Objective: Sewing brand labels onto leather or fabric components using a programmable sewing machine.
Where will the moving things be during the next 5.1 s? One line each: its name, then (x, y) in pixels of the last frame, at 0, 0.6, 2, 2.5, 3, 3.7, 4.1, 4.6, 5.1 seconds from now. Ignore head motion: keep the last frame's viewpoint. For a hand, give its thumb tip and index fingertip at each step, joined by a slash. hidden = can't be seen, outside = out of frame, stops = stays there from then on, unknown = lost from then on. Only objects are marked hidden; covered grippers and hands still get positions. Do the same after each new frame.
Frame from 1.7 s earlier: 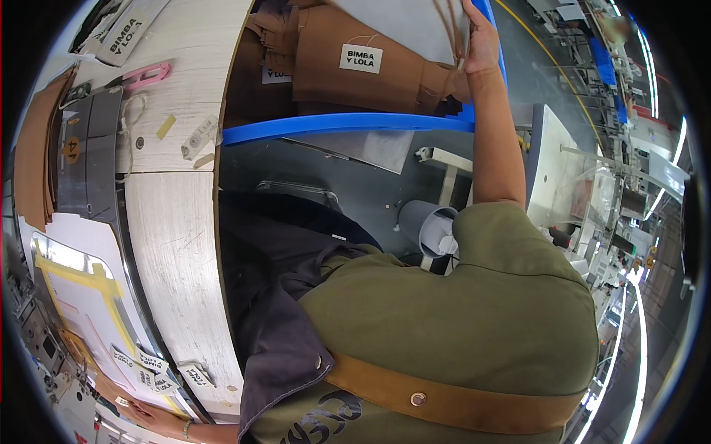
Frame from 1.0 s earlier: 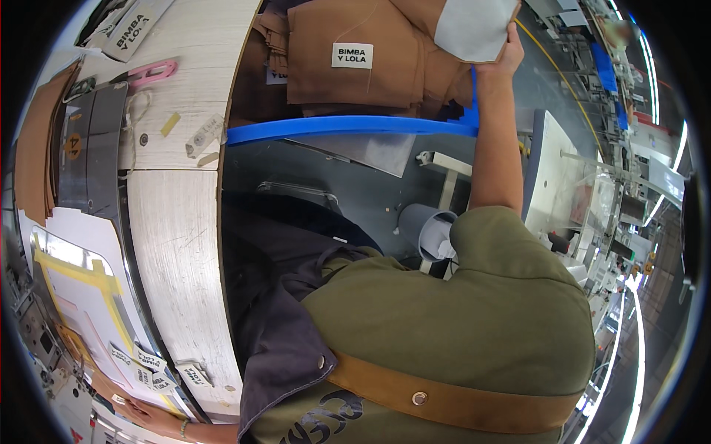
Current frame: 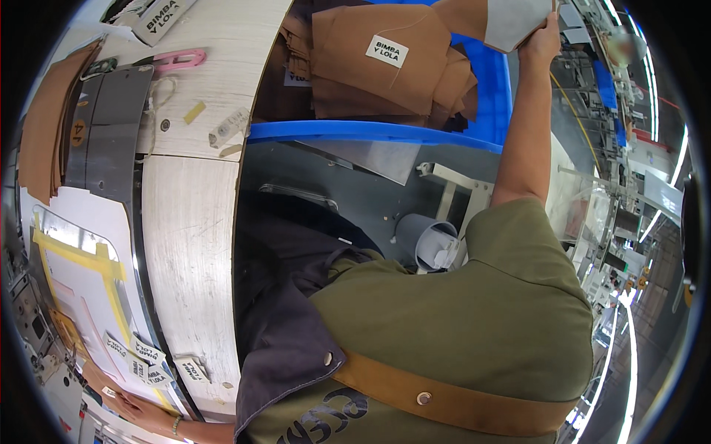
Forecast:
brown fabric panels with white backing and labels: (455, 31) (446, 29) (378, 60) hidden hidden hidden hidden hidden hidden
thread-linked brown labelled panels: hidden hidden (136, 432) (134, 424) (121, 387) (119, 392) (122, 392) (125, 406) (125, 406)
plain brown fabric panel: (47, 128) (47, 128) (47, 128) (47, 128) (47, 128) (38, 134) hidden (51, 293) (84, 309)
left hand: (122, 394)/(116, 393) (123, 395)/(116, 395) (142, 429)/(133, 427) (171, 440)/(158, 437) (134, 395)/(115, 397) (126, 392)/(108, 390) (128, 397)/(112, 400) (107, 343)/(74, 347) (123, 344)/(101, 339)
right hand: (555, 17)/(544, 7) outside/(539, 1) outside (57, 228)/(45, 228) (47, 234)/(42, 223) (50, 147)/(54, 142) unknown

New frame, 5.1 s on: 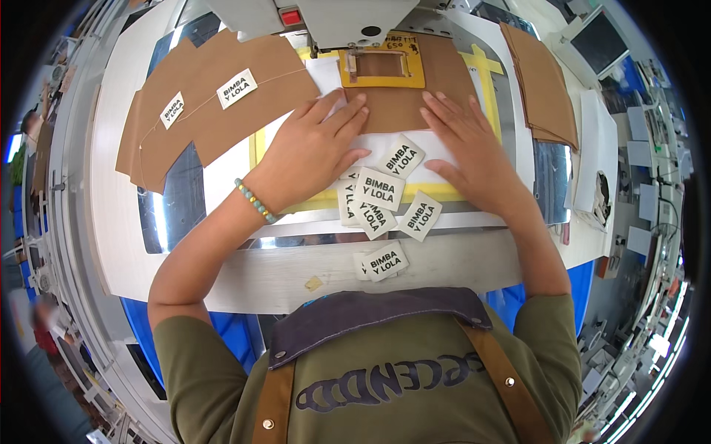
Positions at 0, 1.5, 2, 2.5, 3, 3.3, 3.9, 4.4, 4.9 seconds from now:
plain brown fabric panel: (400, 100) (371, 99) (383, 91) stops
brown labelled panel with white backing: hidden hidden (198, 409) (210, 371) (153, 404) (176, 404) (237, 338) (214, 309) (209, 298)
left hand: (356, 149)/(362, 113) (305, 163)/(316, 125) (219, 298)/(203, 291) (206, 381)/(202, 390) (109, 384)/(101, 382) (173, 336)/(166, 327) (241, 315)/(208, 300) (183, 289)/(158, 282) (184, 328)/(170, 328)
right hand: (425, 163)/(427, 111) (449, 157)/(441, 117) (479, 126)/(467, 102) (504, 105)/(492, 86) (543, 120)/(531, 97) (456, 240)/(441, 217) (436, 278)/(426, 267) (434, 250)/(422, 236) (546, 209)/(541, 193)

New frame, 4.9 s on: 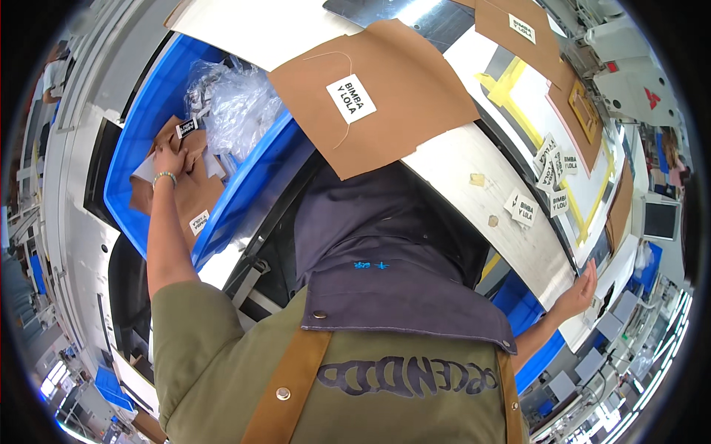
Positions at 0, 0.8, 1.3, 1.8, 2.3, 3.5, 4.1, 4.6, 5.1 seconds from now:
brown labelled panel with white backing: (372, 98) (372, 98) (372, 98) (372, 98) (372, 98) (372, 98) (372, 98) (372, 98) (390, 107)
crumpled brown fabric pieces: (172, 164) (179, 169) (168, 173) (196, 161) (201, 158) hidden hidden hidden hidden
small stack of white brand labels: (522, 209) (522, 209) (522, 209) (522, 209) (522, 209) (522, 209) (504, 197) (554, 155) (540, 149)
left hand: (184, 145)/(168, 136) (159, 143)/(160, 145) (134, 140)/(134, 138) (195, 131)/(197, 136) (206, 126)/(197, 128) (552, 119)/(567, 121) (520, 160)/(540, 151) (513, 152)/(538, 153) (403, 86)/(413, 61)
right hand: (588, 271)/(589, 261) (585, 253)/(586, 246) (585, 253)/(589, 244) (585, 254)/(590, 245) (584, 261)/(590, 251) (555, 248)/(562, 237) (509, 223)/(515, 205) (561, 196)/(572, 180) (594, 305)/(595, 303)

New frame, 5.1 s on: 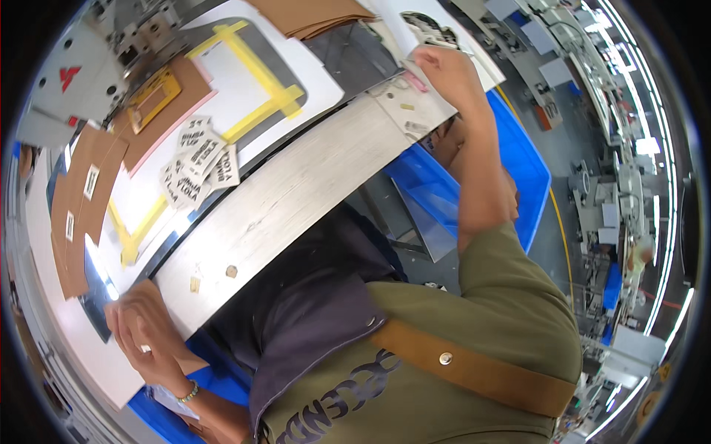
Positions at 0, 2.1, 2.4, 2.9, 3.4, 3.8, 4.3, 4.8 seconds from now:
pink-handled thread snips: (412, 79) (165, 300) (157, 306) (163, 319) (165, 321) stops
left hand: (138, 323)/(122, 311) (161, 370)/(146, 362) (176, 339)/(156, 329) (186, 341)/(170, 335) (191, 334)/(172, 325) (194, 331)/(174, 323) stops
right hand: (420, 63)/(419, 60) (168, 307)/(151, 294) (164, 310)/(152, 299) (172, 319)/(158, 316) (175, 317)/(160, 317) (176, 317)/(160, 317) (177, 316)/(161, 317) (182, 326)/(163, 322)

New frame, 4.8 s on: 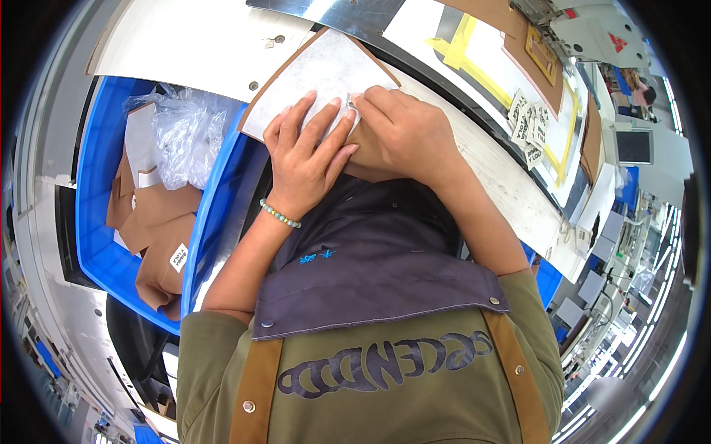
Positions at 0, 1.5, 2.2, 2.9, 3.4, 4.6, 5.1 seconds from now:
pink-handled thread snips: (354, 103) (372, 81) (357, 96) (350, 95) (349, 95) (331, 109) (309, 113)
left hand: (352, 147)/(351, 116) (359, 155)/(365, 123) (357, 151)/(364, 124) (359, 153)/(363, 125) (361, 153)/(363, 122) (291, 126)/(297, 115) (292, 125)/(294, 114)
right hand: (364, 130)/(357, 101) (376, 98)/(370, 82) (369, 116)/(359, 89) (363, 129)/(361, 107) (368, 114)/(355, 92) (334, 125)/(327, 96) (316, 127)/(307, 101)

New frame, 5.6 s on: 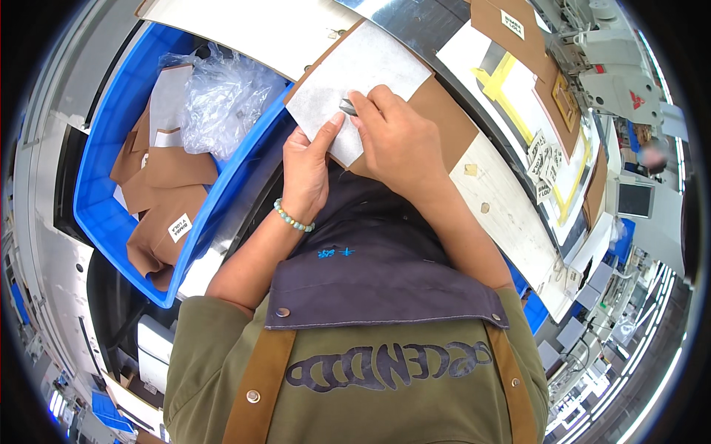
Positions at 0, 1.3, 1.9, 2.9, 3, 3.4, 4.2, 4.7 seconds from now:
pink-handled thread snips: (350, 108) (355, 105) (353, 103) (350, 101) (350, 101) (406, 83) (375, 120) (373, 120)
left hand: (337, 116)/(337, 107) (349, 113)/(344, 100) (349, 115)/(344, 100) (347, 111)/(344, 97) (347, 110)/(343, 98) (352, 119)/(350, 108) (359, 122)/(350, 109) (357, 124)/(349, 114)
right hand: (357, 121)/(354, 97) (364, 118)/(360, 91) (362, 117)/(357, 91) (361, 116)/(362, 108) (366, 116)/(360, 107) (400, 90)/(405, 74) (378, 133)/(375, 113) (377, 134)/(374, 111)

